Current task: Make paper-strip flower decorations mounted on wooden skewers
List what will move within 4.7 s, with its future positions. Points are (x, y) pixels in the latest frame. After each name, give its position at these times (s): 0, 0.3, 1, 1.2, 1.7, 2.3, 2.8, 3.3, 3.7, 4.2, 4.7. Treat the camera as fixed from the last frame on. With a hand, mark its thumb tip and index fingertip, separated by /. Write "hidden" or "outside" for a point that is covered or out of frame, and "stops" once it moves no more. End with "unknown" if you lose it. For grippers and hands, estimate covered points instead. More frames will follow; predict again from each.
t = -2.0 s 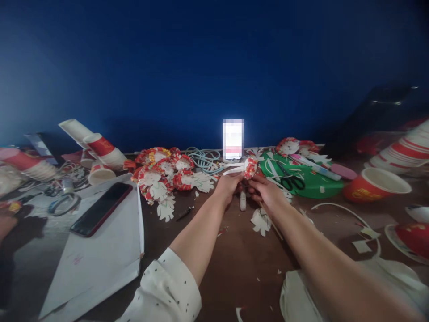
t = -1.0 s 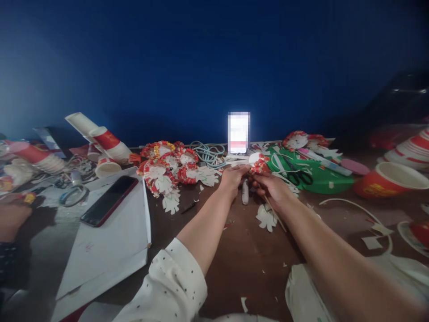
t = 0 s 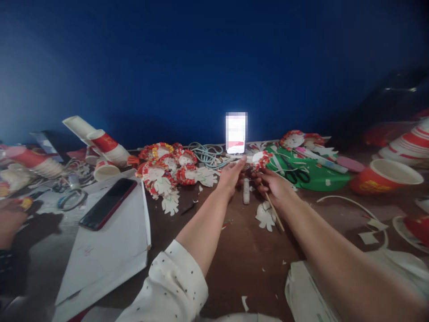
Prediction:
red and white paper-strip flower: (257, 159) (258, 160) (259, 165) (262, 160) (262, 163) (266, 161) (268, 160) (268, 162) (261, 165) stops
left hand: (248, 158)/(246, 165) (241, 161)/(240, 167) (250, 164)/(248, 168) stops
right hand: (254, 174)/(258, 169) (253, 174)/(258, 169) (249, 176)/(248, 167) (251, 174)/(250, 165) (250, 179)/(248, 168) (251, 179)/(247, 167) (249, 176)/(247, 166) (249, 176)/(247, 166) stops

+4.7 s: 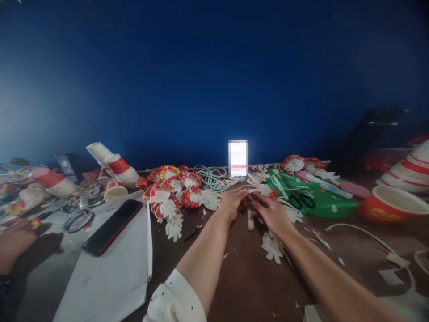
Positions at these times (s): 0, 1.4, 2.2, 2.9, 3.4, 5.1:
red and white paper-strip flower: (263, 189) (245, 189) (264, 192) (269, 189) stops

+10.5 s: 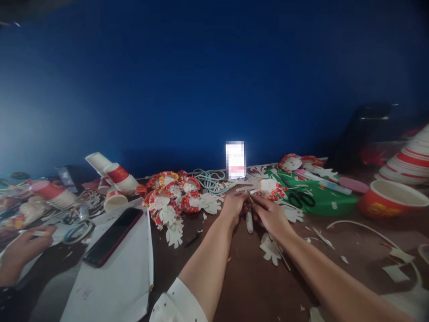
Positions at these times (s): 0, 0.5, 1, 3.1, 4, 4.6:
wooden skewer: (274, 241) (274, 243) (274, 243) (273, 243) (269, 241) (265, 241)
right hand: (252, 203)/(247, 194) (253, 200)/(249, 195) (257, 195)/(255, 198) (254, 200)/(251, 194) stops

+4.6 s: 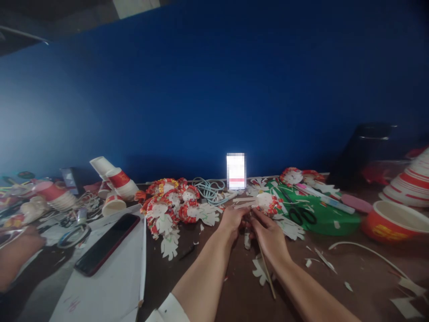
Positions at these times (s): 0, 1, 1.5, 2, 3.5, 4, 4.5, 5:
red and white paper-strip flower: (265, 202) (263, 200) (263, 200) (258, 201) (259, 197) (259, 201) (255, 202) (255, 202)
wooden skewer: (263, 259) (266, 254) (264, 257) (260, 253) (263, 254) (261, 250) stops

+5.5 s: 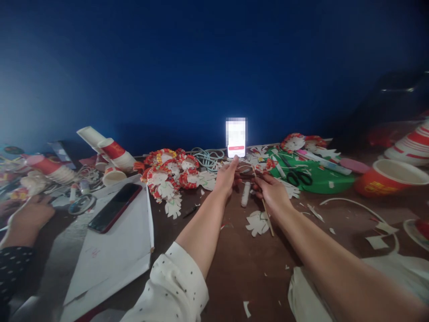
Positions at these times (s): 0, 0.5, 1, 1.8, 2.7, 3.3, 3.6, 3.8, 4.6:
red and white paper-strip flower: (260, 165) (253, 165) (262, 167) (273, 172) (266, 171) (265, 170) (268, 169) (269, 169) (267, 165)
wooden skewer: (264, 203) (260, 207) (260, 205) (263, 202) (265, 206) (266, 206) (267, 208) (267, 210) (267, 216)
left hand: (240, 156)/(240, 165) (233, 166)/(235, 166) (244, 166)/(245, 169) (246, 167)/(245, 171) (247, 169)/(245, 170) (250, 167)/(248, 170) (251, 168)/(249, 171) (250, 169)/(248, 171) (247, 172)/(245, 175)

